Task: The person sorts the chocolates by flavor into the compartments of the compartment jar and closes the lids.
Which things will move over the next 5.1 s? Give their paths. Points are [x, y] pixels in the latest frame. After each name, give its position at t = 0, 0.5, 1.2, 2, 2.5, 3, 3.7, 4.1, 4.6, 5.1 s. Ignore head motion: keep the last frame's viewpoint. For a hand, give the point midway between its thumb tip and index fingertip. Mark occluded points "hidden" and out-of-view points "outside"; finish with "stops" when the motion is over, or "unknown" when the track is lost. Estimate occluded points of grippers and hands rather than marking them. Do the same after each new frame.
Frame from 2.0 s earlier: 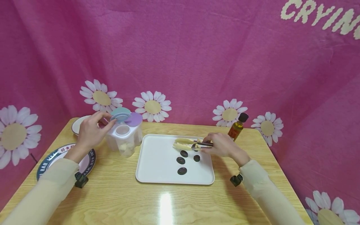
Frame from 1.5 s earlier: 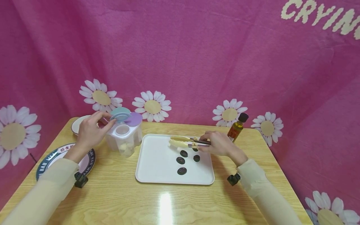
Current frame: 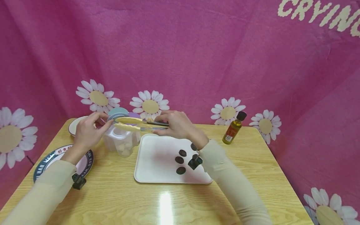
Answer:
metal tongs with yellow tips: [143, 125] [142, 128] [169, 137] [211, 149] [232, 161] [241, 167] [243, 168] [243, 169] [244, 170] [246, 172]
right hand: [158, 128] [156, 129] [182, 138] [218, 150] [238, 163] [248, 169] [249, 171] [250, 170] [222, 156] [174, 139]

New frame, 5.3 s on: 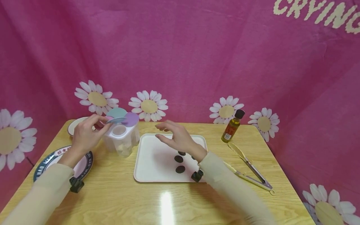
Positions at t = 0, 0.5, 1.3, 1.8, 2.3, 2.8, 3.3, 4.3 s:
left hand: [115, 122] [115, 125] [119, 131] [120, 136] [120, 136] [121, 137] [130, 133] [117, 134]
right hand: [160, 131] [136, 123] [128, 131] [129, 134] [129, 134] [129, 134] [136, 121] [134, 129]

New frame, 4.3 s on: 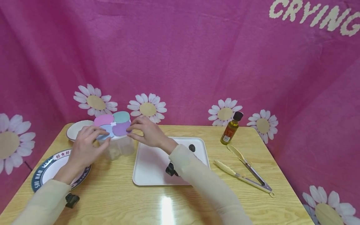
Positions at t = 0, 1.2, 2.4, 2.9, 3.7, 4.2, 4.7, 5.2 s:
left hand: [115, 137] [113, 135] [119, 135] [117, 132] [115, 123] stops
right hand: [133, 132] [129, 135] [127, 133] [129, 129] [128, 121] [139, 124] [172, 136] [213, 149]

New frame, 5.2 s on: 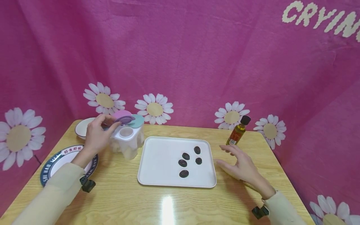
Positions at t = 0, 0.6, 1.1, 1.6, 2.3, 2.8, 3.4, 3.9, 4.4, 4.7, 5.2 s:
metal tongs with yellow tips: [250, 175] [250, 175] [248, 175] [247, 175] [244, 168] [234, 169] [223, 167] [221, 167] [216, 161] [204, 156] [177, 141]
dark oval chocolate: [199, 161] [199, 161] [199, 161] [199, 161] [199, 161] [199, 161] [199, 161] [198, 160] [192, 153] [177, 148] [150, 135]
right hand: [219, 152] [250, 169] [252, 176] [250, 177] [249, 169] [240, 170] [230, 168] [229, 168] [224, 162] [211, 156] [187, 144]

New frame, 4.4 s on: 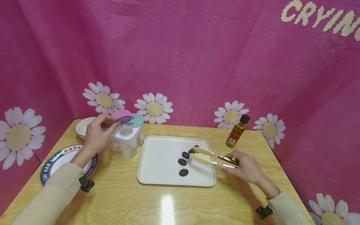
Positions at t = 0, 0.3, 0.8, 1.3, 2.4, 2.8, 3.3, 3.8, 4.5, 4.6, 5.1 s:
metal tongs with yellow tips: [215, 160] [203, 154] [176, 140] [157, 131] [174, 135] [205, 143] [218, 153] [218, 156] [214, 153] [212, 152] [189, 142]
dark oval chocolate: [192, 152] [177, 147] [149, 134] [130, 127] [131, 152] stops
dark oval chocolate: [197, 147] [197, 147] [197, 147] [197, 147] [197, 147] [197, 147] [197, 147] [196, 149] [193, 145] [191, 143] [164, 136]
right hand: [224, 161] [210, 155] [186, 143] [168, 133] [185, 138] [210, 145] [224, 153] [224, 156] [222, 154] [220, 152] [198, 144]

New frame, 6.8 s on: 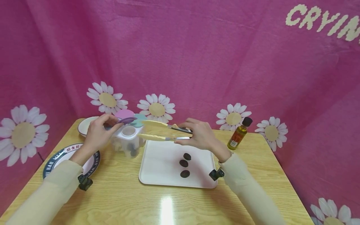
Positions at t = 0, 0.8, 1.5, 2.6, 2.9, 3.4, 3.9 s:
metal tongs with yellow tips: [168, 133] [207, 149] [209, 160] [207, 160] [202, 155] [184, 144] [163, 133]
dark oval chocolate: [187, 156] [187, 156] [187, 156] [186, 154] [180, 148] [159, 138] [138, 128]
right hand: [179, 134] [215, 151] [218, 161] [215, 161] [210, 156] [193, 145] [176, 136]

